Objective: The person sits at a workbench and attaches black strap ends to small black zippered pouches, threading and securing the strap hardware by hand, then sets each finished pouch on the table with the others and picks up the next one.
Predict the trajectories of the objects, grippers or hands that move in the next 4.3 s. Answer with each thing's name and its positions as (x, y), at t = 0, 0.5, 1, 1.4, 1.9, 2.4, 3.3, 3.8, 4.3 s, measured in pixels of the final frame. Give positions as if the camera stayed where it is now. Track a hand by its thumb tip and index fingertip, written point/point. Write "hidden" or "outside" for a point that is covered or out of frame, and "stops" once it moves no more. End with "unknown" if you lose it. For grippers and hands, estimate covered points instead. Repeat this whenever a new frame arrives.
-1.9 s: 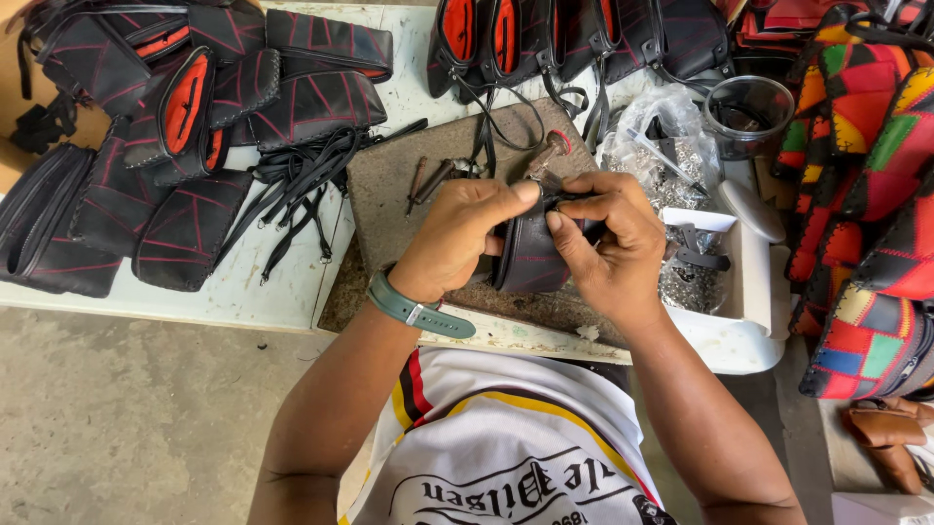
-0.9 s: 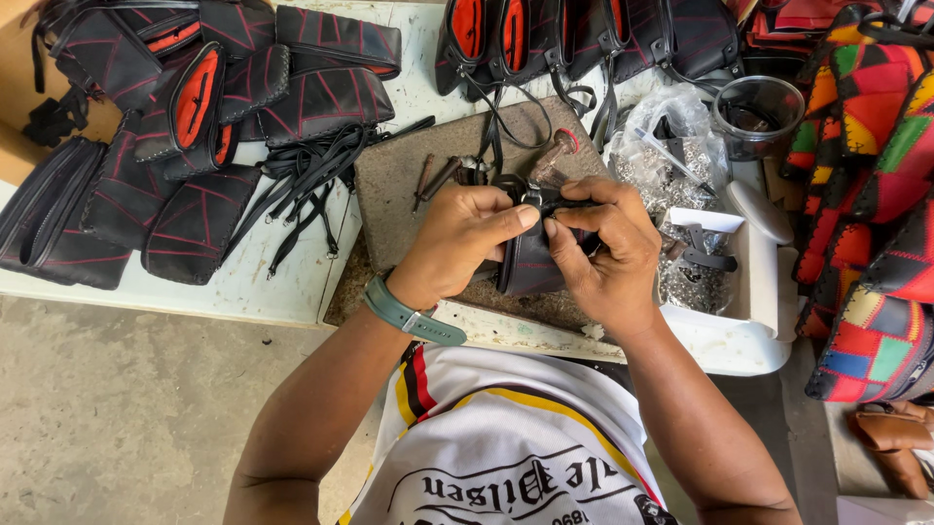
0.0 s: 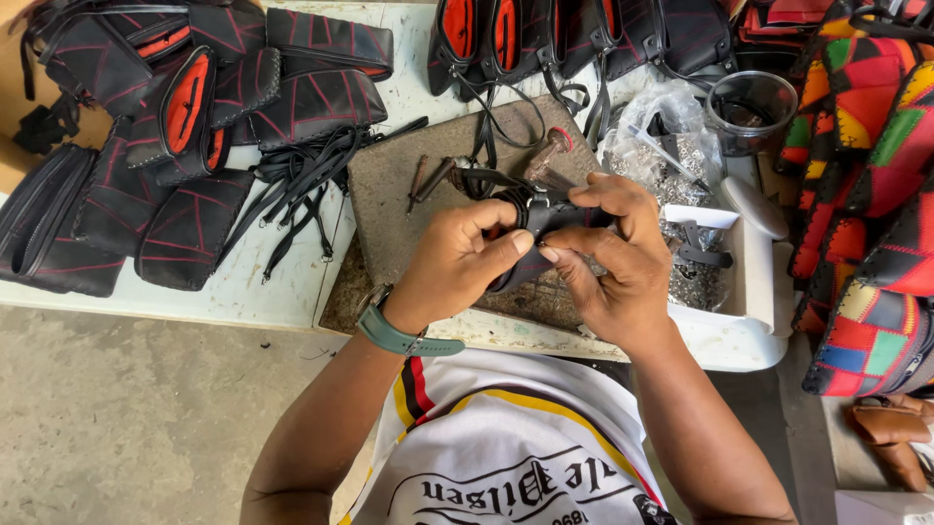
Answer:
black zippered pouch with wrist strap: (537, 245) (554, 233) (518, 226) (531, 239) (521, 226) (505, 376) (453, 379) (434, 387) (380, 394)
short metal rivet setter: (433, 179) (433, 179) (433, 179) (433, 179) (433, 179) (433, 179) (433, 179) (441, 162) (447, 146)
left hand: (528, 242)/(522, 245) (545, 263)/(537, 249) (550, 273)/(547, 262) (551, 278)/(542, 272) (500, 233)/(495, 240) (507, 322)/(508, 327) (357, 277)/(318, 236) (435, 189)/(428, 177) (434, 152)/(431, 156)
right hand: (538, 253)/(552, 240) (555, 268)/(572, 256) (563, 272)/(585, 231) (558, 270)/(572, 223) (533, 252)/(553, 189) (550, 416)/(549, 370) (493, 413)/(507, 377) (476, 419)/(485, 386) (414, 427)/(410, 400)

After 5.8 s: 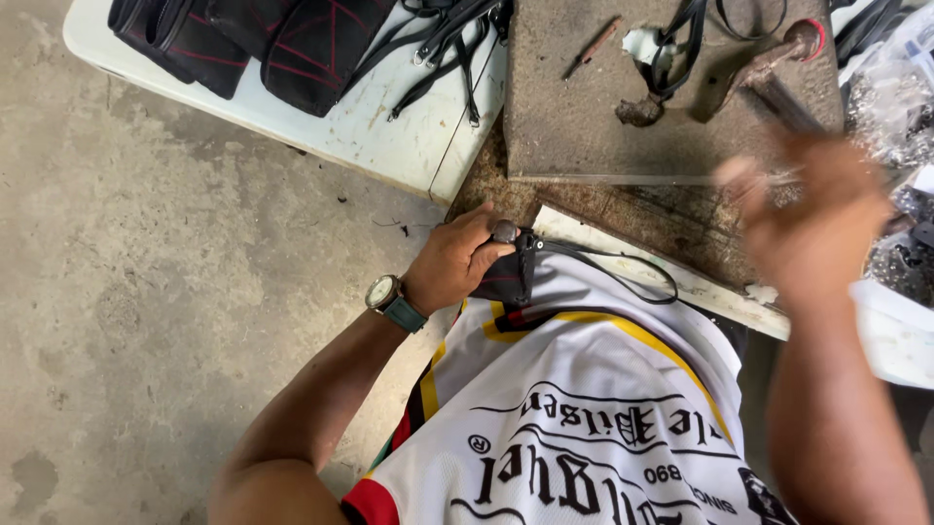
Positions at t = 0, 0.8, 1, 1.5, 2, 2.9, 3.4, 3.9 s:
short metal rivet setter: (504, 233) (508, 245) (505, 245) (498, 248) (509, 238) (502, 222) (476, 227) (461, 226)
metal hammer with red-rimmed head: (781, 99) (928, 108) (657, 205) (626, 217) (745, 133) (770, 160) stops
left hand: (509, 247)/(507, 230) (512, 253)/(512, 229) (514, 255)/(513, 231) (507, 251)/(505, 235) (510, 250)/(512, 229) (512, 231)/(511, 229) (475, 226)/(481, 224) (477, 242)/(480, 231)
right hand: (705, 183)/(742, 166) (781, 165)/(794, 135) (665, 222)/(681, 209) (667, 239)/(668, 222) (714, 195)/(766, 145) (521, 331)/(542, 276) (512, 309)/(505, 274) (492, 312)/(485, 267)

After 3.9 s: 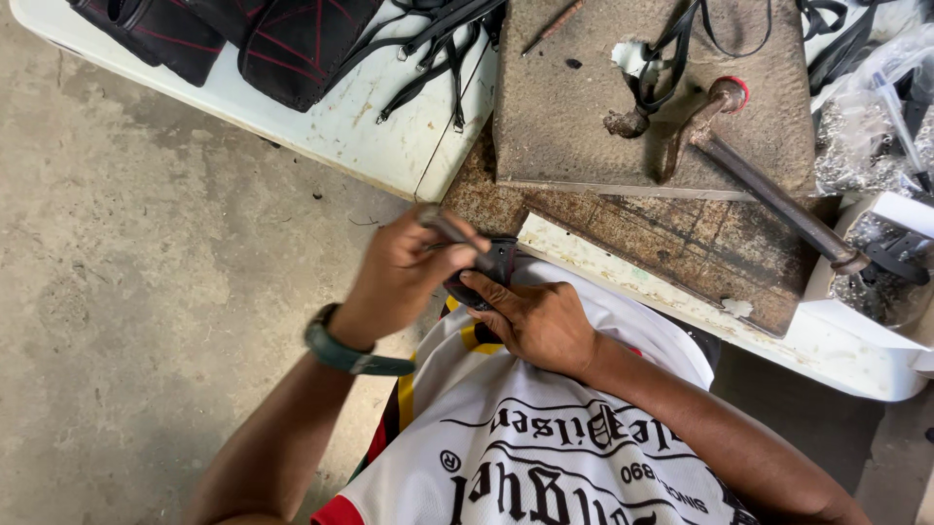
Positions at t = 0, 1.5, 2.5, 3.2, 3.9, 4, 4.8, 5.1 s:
black zippered pouch with wrist strap: (482, 274) (485, 282) (487, 275) (511, 300) (689, 134) (688, 113) (660, 109) (683, 117)
short metal rivet setter: (455, 236) (508, 241) (466, 218) (526, 146) hidden hidden hidden hidden
metal hammer with red-rimmed head: (752, 179) hidden (732, 226) (773, 237) stops
left hand: (465, 250)/(468, 239) (502, 267)/(493, 251) (480, 230)/(476, 219) (523, 169)/(511, 167) (600, 93)/(617, 63) (609, 89)/(616, 35) (557, 86)/(563, 21) (588, 131)/(591, 66)
right hand: (476, 321)/(471, 275) outside (714, 241)/(730, 204) (536, 350)/(521, 319) (727, 232)/(772, 193) (792, 258)/(899, 189) (933, 134)/(916, 119) outside

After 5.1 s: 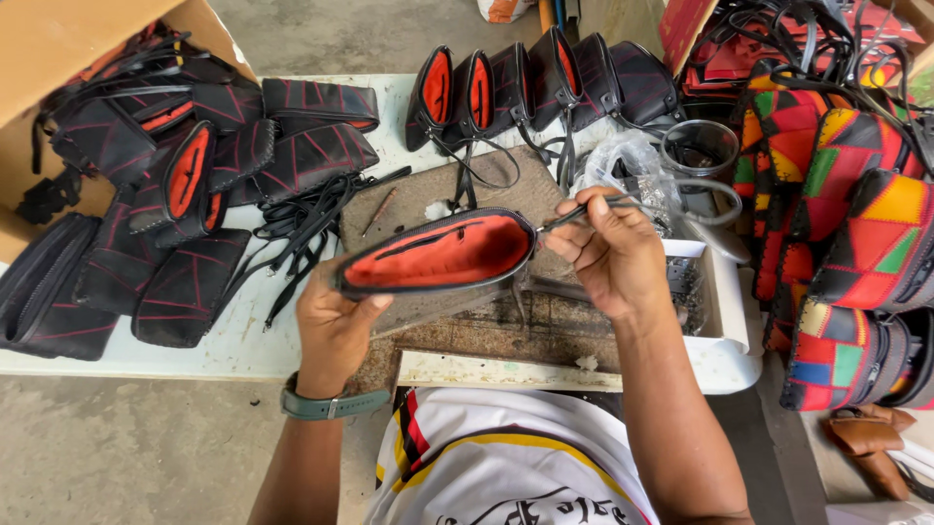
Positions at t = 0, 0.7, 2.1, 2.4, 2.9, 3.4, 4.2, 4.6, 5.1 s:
black zippered pouch with wrist strap: (438, 262) (458, 268) (392, 147) (503, 189) (490, 166) (461, 164) (414, 205) outside (386, 104)
left hand: (385, 292)/(366, 254) (391, 283)/(394, 262) (358, 302)/(439, 266) (408, 224)/(507, 214) (423, 181)/(406, 168) (418, 173)/(384, 164) (334, 147)/(333, 132) (264, 198)/(262, 186) (292, 198)/(285, 194)
right hand: (599, 199)/(582, 197) (716, 167)/(741, 70) outside outside outside (589, 162)/(578, 113) (445, 247)/(446, 172) outside (386, 112)/(410, 71)

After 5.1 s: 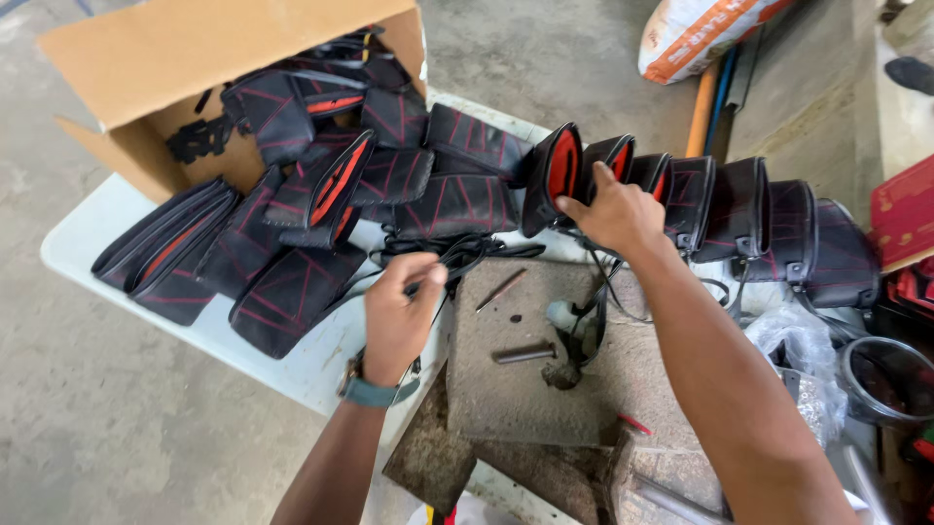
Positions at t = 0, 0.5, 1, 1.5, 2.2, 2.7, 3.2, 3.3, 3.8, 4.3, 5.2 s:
black pouch with red line pattern: (394, 117) (392, 116) (490, 109) (473, 219) (470, 203) (526, 240) (613, 402) (655, 448) (673, 510) outside (575, 482)
black pouch with red lining and laced edge: (321, 184) (321, 184) (321, 184) (311, 176) (392, 228) (381, 225) (389, 237) stops
left hand: (439, 272)/(432, 261) (471, 116)/(408, 64) (468, 95)/(441, 63) (246, 181)/(187, 190) (352, 219)/(328, 183) (347, 213)/(311, 183) (579, 394)/(588, 319) (618, 435)/(635, 368) (689, 521)/(674, 445) outside/(713, 518) (575, 511)/(554, 492)
right hand: (559, 203)/(597, 164) (592, 298)/(601, 253) (591, 292)/(602, 252) (506, 266)/(505, 216) (471, 269)/(459, 233) (559, 289)/(570, 266) outside/(652, 516) outside outside/(693, 523) outside/(678, 507) (797, 415)/(806, 392)

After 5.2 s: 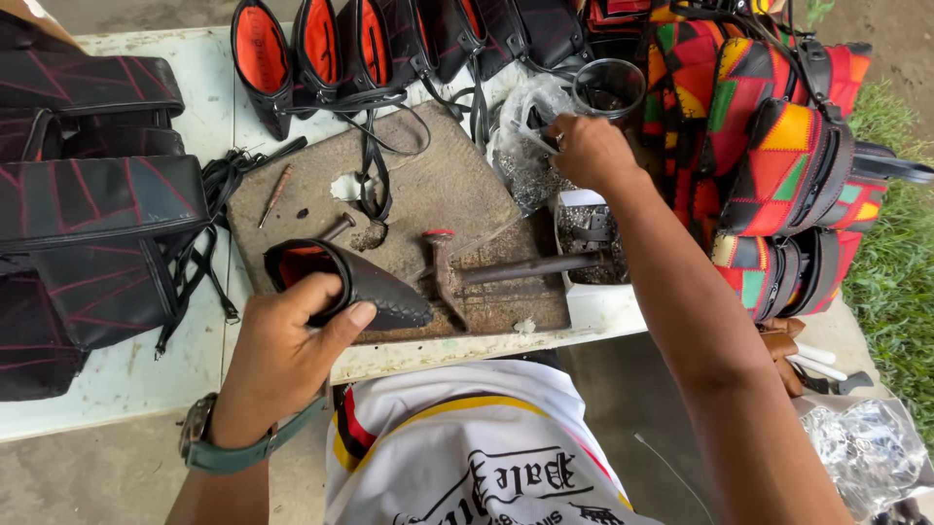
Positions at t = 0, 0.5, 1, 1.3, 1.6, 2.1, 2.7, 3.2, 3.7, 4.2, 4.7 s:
black pouch with red line pattern: (347, 286) (350, 255) (387, 264) (380, 263) (374, 262) (379, 257) (386, 251) (384, 251) (378, 256) (387, 260) (372, 252)
translucent white pen: (541, 141) (543, 129) (546, 108) (405, 208) (392, 203) (405, 184) (449, 254) (464, 249) (473, 244) (528, 256) (516, 286)
small black leather tab: hidden (549, 119) (502, 163) (395, 266) (380, 269) (366, 245) (371, 244) (372, 247) (367, 248) (400, 271) (416, 259)
left hand: (365, 310)/(346, 309) (340, 297)/(344, 294) (374, 284)/(391, 274) (338, 257)/(368, 246) (323, 253)/(350, 259) (372, 269)/(379, 256) (377, 261)/(381, 252) (378, 265)/(384, 255) (377, 268)/(380, 260) (402, 277)/(402, 273) (419, 273)/(419, 265)
right hand: (556, 155)/(554, 133) (553, 138)/(566, 122) (508, 173)/(512, 157) (395, 249)/(399, 245) (381, 251)/(391, 248) (395, 218)/(393, 213) (405, 288)/(407, 293) (402, 289)/(397, 287) (425, 285)/(419, 280) (453, 279)/(462, 263) (438, 275)/(454, 268)

